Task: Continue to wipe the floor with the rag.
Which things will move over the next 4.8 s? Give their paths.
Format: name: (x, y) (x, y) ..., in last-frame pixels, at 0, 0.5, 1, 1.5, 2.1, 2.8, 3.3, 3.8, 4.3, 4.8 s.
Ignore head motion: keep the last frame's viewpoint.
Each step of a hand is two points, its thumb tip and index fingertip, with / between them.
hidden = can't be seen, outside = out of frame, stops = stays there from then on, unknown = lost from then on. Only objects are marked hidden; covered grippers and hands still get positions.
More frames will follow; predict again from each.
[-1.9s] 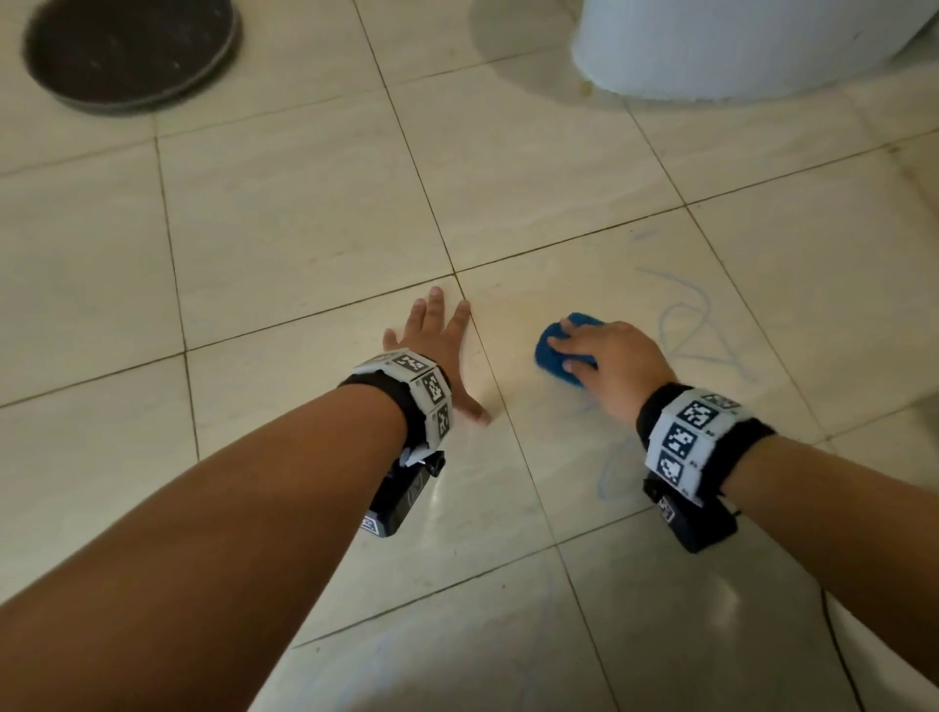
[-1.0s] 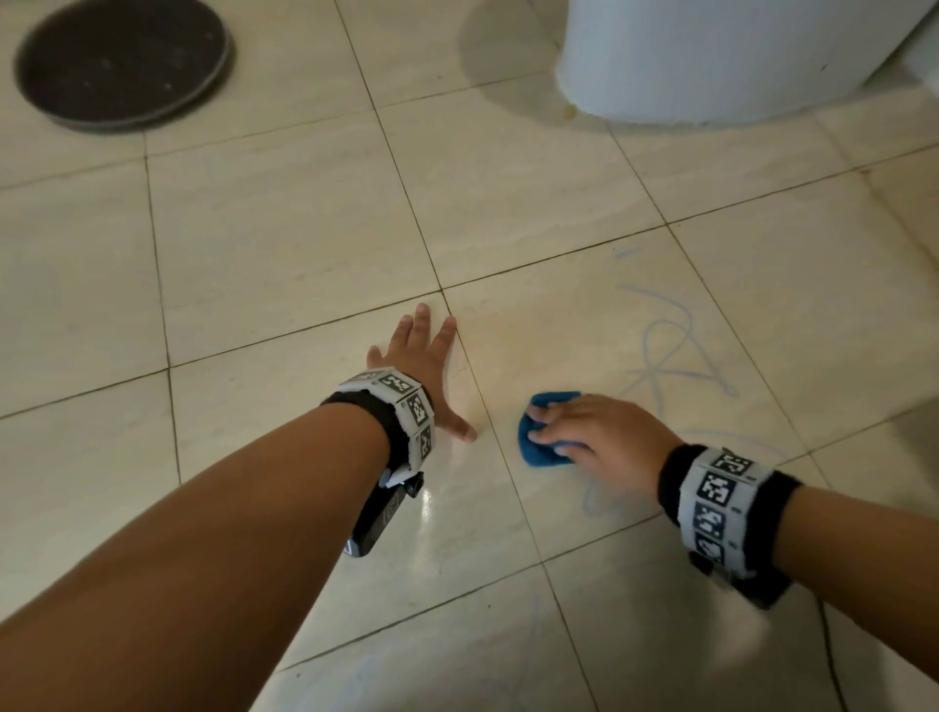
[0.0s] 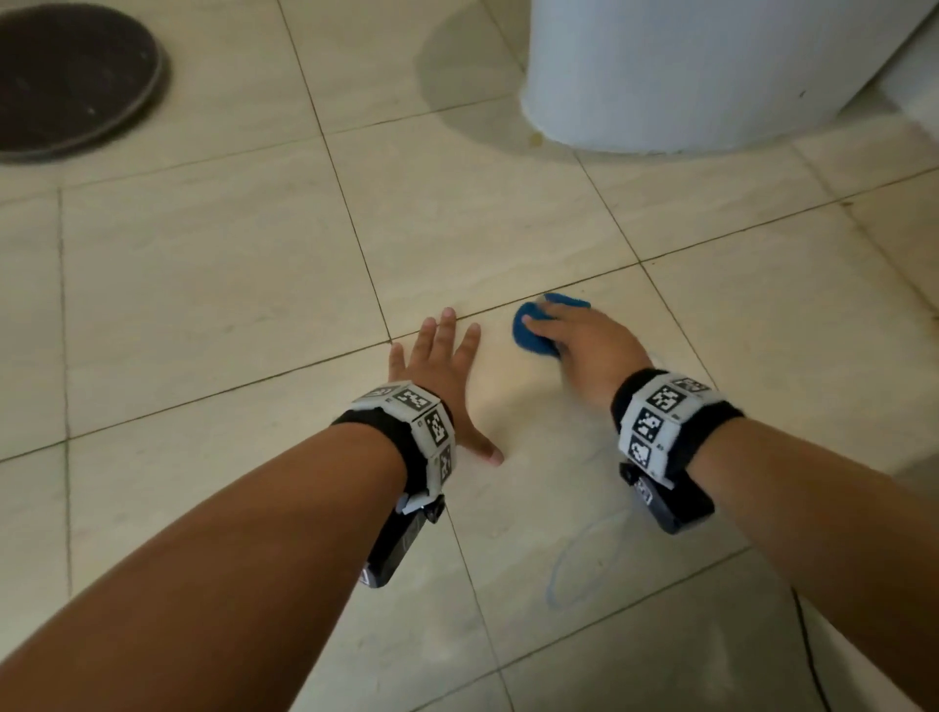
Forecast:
blue rag: (544, 324) (611, 302) (527, 375) (606, 335) (529, 379) (637, 359) (571, 408) (629, 367) (655, 376) (571, 424)
left hand: (496, 460)/(471, 322) (497, 460)/(472, 322) (495, 459)/(470, 320) (495, 461)/(472, 322) (497, 456)/(472, 321) (514, 499)/(504, 348) (512, 499)/(504, 347) (512, 497)/(503, 348) (534, 513)/(534, 357) (523, 543)/(524, 383)
right hand: (571, 348)/(537, 302) (611, 317)/(604, 285) (539, 387)/(510, 356) (608, 349)/(595, 322) (535, 392)/(510, 363) (639, 375)/(625, 346) (583, 426)/(559, 398) (640, 381)/(622, 354) (658, 393)/(646, 364) (578, 448)/(553, 419)

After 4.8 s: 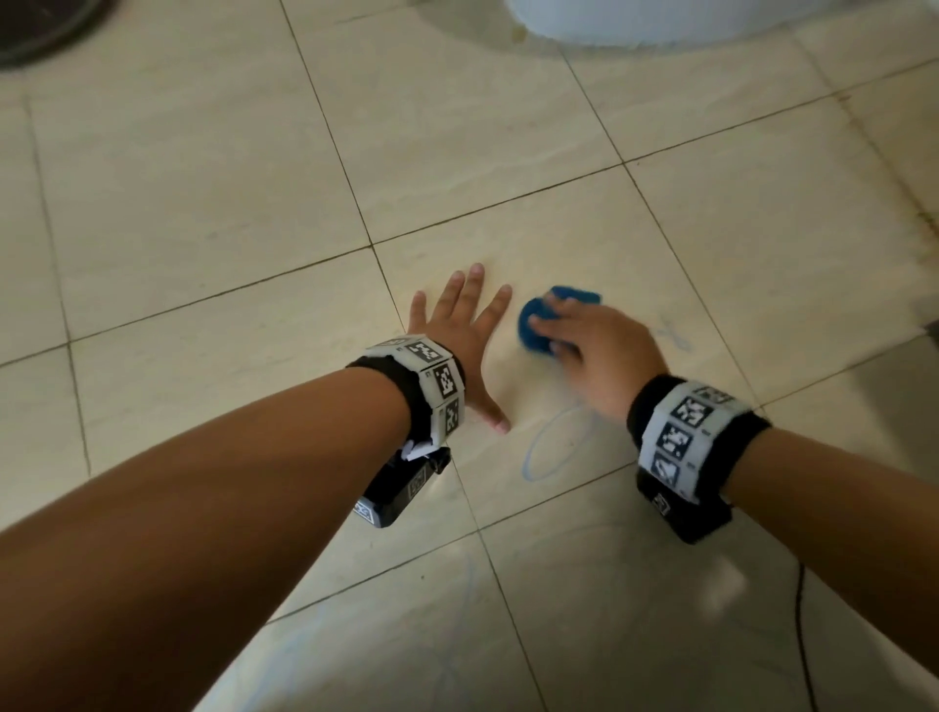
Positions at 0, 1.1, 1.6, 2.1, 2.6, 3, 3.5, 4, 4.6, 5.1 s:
blue rag: (549, 320) (531, 396) (561, 347) (525, 455) (585, 357) (608, 320) (621, 300) (576, 340) (693, 321) (572, 392)
left hand: (503, 429)/(504, 283) (501, 427)/(503, 285) (483, 454)/(495, 304) (483, 453)/(497, 303) (491, 445)/(495, 304) (523, 445)/(523, 300) stops
right hand: (555, 343)/(532, 317) (544, 411)/(522, 394) (560, 360)/(545, 335) (537, 495)/(517, 471) (585, 360)/(562, 339) (611, 324)/(593, 301) (623, 316)/(608, 288) (588, 353)/(565, 327) (692, 330)/(684, 304) (588, 414)/(559, 392)

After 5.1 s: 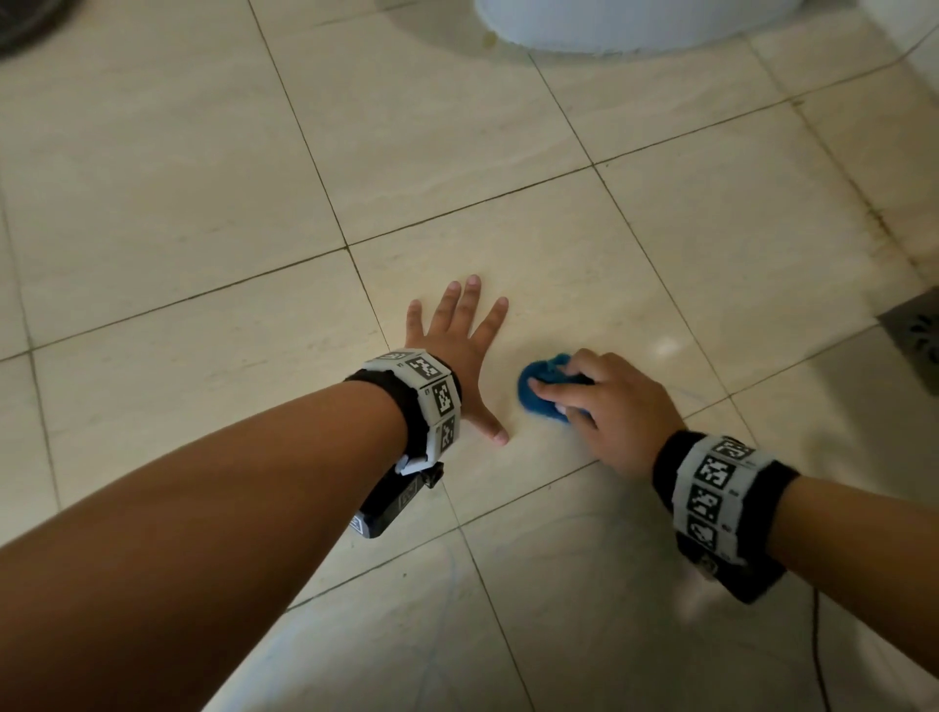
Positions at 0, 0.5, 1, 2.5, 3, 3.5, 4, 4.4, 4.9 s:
blue rag: (549, 388) (576, 354) (597, 354) (628, 402) (574, 355) (536, 343) (575, 373) (606, 410) (522, 451)
left hand: (501, 440)/(499, 295) (500, 441)/(500, 298) (499, 443)/(500, 298) (500, 442)/(500, 298) (457, 458)/(444, 309) (446, 459)/(440, 311) (444, 462)/(441, 311) (446, 461)/(441, 310) (440, 447)/(441, 311)
right hand: (565, 408)/(536, 388) (584, 365)/(559, 343) (598, 374)/(579, 347) (639, 421)/(612, 396) (592, 365)/(563, 341) (556, 355)/(521, 334) (595, 389)/(563, 360) (616, 426)/(595, 390) (536, 459)/(499, 431)

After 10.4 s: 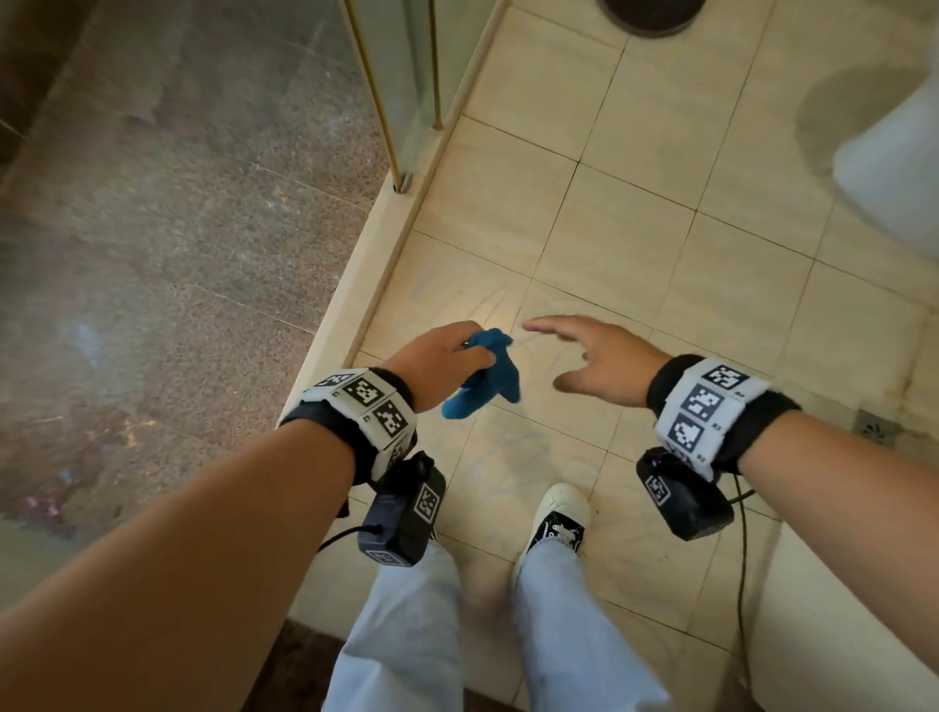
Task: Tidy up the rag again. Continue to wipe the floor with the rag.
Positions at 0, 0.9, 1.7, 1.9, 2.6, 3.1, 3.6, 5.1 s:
blue rag: (486, 373) (489, 349) (472, 360) (460, 339) (432, 311) (429, 287) (427, 286) (468, 259)
left hand: (486, 353)/(489, 361) (478, 351)/(480, 332) (404, 368)/(400, 331) (407, 356)/(401, 321) (422, 357)/(401, 298) stops
right hand: (553, 383)/(520, 322) (514, 347)/(502, 293) (471, 356)/(470, 326) (459, 336)/(457, 311) (420, 321)/(424, 298) (425, 303)/(421, 284) (427, 298)/(415, 277) (463, 268)/(457, 251)

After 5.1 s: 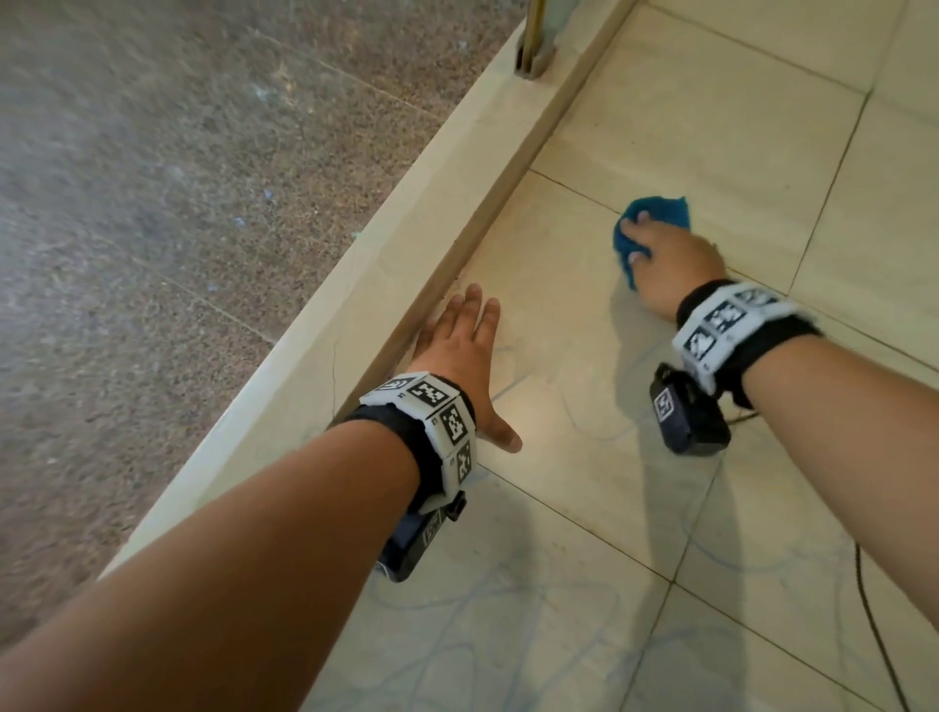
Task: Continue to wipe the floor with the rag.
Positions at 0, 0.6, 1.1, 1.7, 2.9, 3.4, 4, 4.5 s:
blue rag: (650, 235) (629, 266) (682, 262) (698, 272) (553, 349) (597, 336) (626, 354) (721, 284)
left hand: (514, 445)/(490, 296) (514, 446)/(489, 293) (564, 461)/(572, 303) (563, 460)/(573, 301) (501, 483)/(485, 322) (500, 482)/(486, 324) (587, 453)/(585, 298) (590, 458)/(589, 304)
right hand: (635, 253)/(621, 221) (631, 289)/(603, 253) (660, 288)/(646, 248) (684, 289)/(667, 254) (545, 385)/(510, 346) (592, 362)/(571, 316) (614, 384)/(598, 336) (709, 306)/(696, 264)

